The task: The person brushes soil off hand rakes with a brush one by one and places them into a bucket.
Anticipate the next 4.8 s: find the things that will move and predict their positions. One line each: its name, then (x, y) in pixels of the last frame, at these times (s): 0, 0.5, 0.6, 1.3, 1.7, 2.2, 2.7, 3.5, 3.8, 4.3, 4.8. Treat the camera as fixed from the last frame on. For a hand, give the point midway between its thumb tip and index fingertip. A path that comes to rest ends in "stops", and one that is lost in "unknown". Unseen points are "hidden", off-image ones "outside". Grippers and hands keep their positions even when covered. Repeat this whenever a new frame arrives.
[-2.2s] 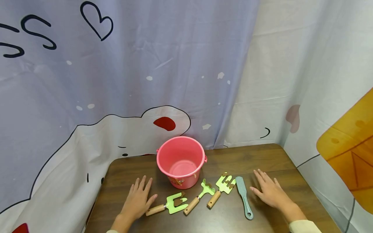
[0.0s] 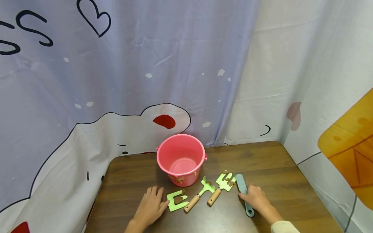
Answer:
gray-blue cleaning brush: (244, 194) (245, 191) (246, 190) (249, 182) (249, 179) (248, 179) (248, 179) stops
green three-pronged hand rake with wooden handle: (170, 203) (170, 202) (170, 202) (170, 203) (170, 203) (170, 202) (169, 202) (172, 200) (175, 198) (182, 195) (190, 191)
left hand: (166, 193) (166, 193) (166, 193) (164, 193) (164, 196) (165, 201) (164, 202) (166, 200) (171, 198) (177, 195) (184, 191)
right hand: (242, 193) (244, 192) (245, 192) (247, 183) (247, 181) (247, 181) stops

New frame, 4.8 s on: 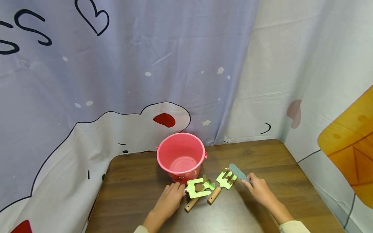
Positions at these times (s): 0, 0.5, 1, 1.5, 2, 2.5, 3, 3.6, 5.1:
gray-blue cleaning brush: (245, 179) (241, 179) (236, 177) (234, 177) (231, 180) (231, 179) (229, 180) (228, 181) (232, 177)
green three-pronged hand rake with wooden handle: (190, 189) (195, 184) (201, 182) (204, 180) (206, 178) (208, 177) (210, 175) (210, 175) (204, 174)
left hand: (184, 189) (190, 186) (195, 186) (198, 183) (199, 180) (201, 178) (203, 177) (203, 177) (197, 176)
right hand: (244, 180) (239, 179) (235, 177) (233, 178) (230, 181) (230, 180) (229, 181) (227, 182) (231, 176)

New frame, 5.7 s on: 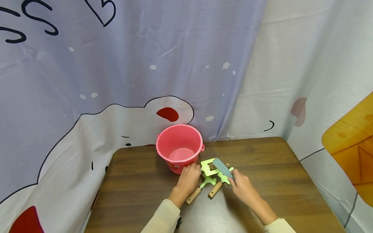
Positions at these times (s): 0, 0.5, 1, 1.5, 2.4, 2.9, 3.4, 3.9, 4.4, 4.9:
gray-blue cleaning brush: (230, 175) (221, 177) (225, 176) (231, 174) (218, 178) (224, 175) (230, 173) (242, 171) (243, 168) (223, 177)
right hand: (228, 176) (220, 177) (224, 176) (231, 174) (217, 179) (222, 176) (229, 173) (240, 171) (241, 168) (221, 177)

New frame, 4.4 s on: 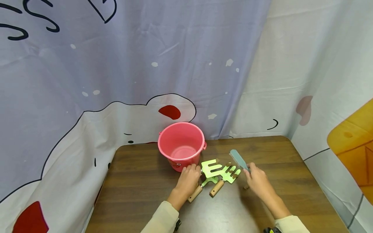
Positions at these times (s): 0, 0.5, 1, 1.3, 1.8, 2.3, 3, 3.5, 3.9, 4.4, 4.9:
gray-blue cleaning brush: (245, 168) (225, 176) (221, 176) (226, 174) (231, 172) (235, 169) (219, 177) (226, 175) (233, 173) (231, 173) (218, 176)
right hand: (244, 167) (223, 176) (220, 177) (225, 175) (230, 172) (233, 170) (218, 178) (225, 176) (233, 174) (231, 174) (217, 177)

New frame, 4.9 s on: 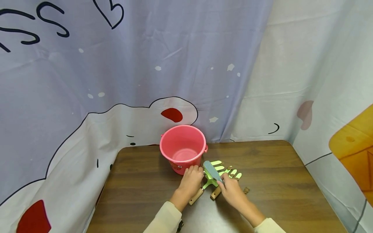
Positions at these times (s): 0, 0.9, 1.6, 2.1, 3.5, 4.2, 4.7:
gray-blue cleaning brush: (219, 179) (226, 176) (236, 171) (220, 177) (239, 175) (220, 178) (222, 178)
right hand: (218, 180) (226, 176) (235, 172) (220, 178) (239, 177) (220, 179) (221, 180)

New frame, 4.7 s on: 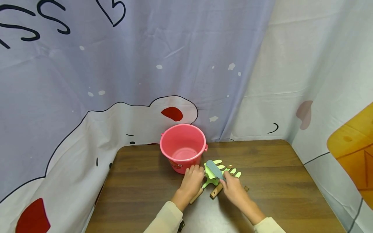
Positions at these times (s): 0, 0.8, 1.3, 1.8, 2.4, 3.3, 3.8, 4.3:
gray-blue cleaning brush: (222, 177) (238, 175) (243, 172) (243, 170) (237, 171) (219, 177) (223, 176) (232, 174)
right hand: (221, 179) (236, 176) (242, 174) (242, 172) (237, 172) (219, 178) (222, 178) (231, 176)

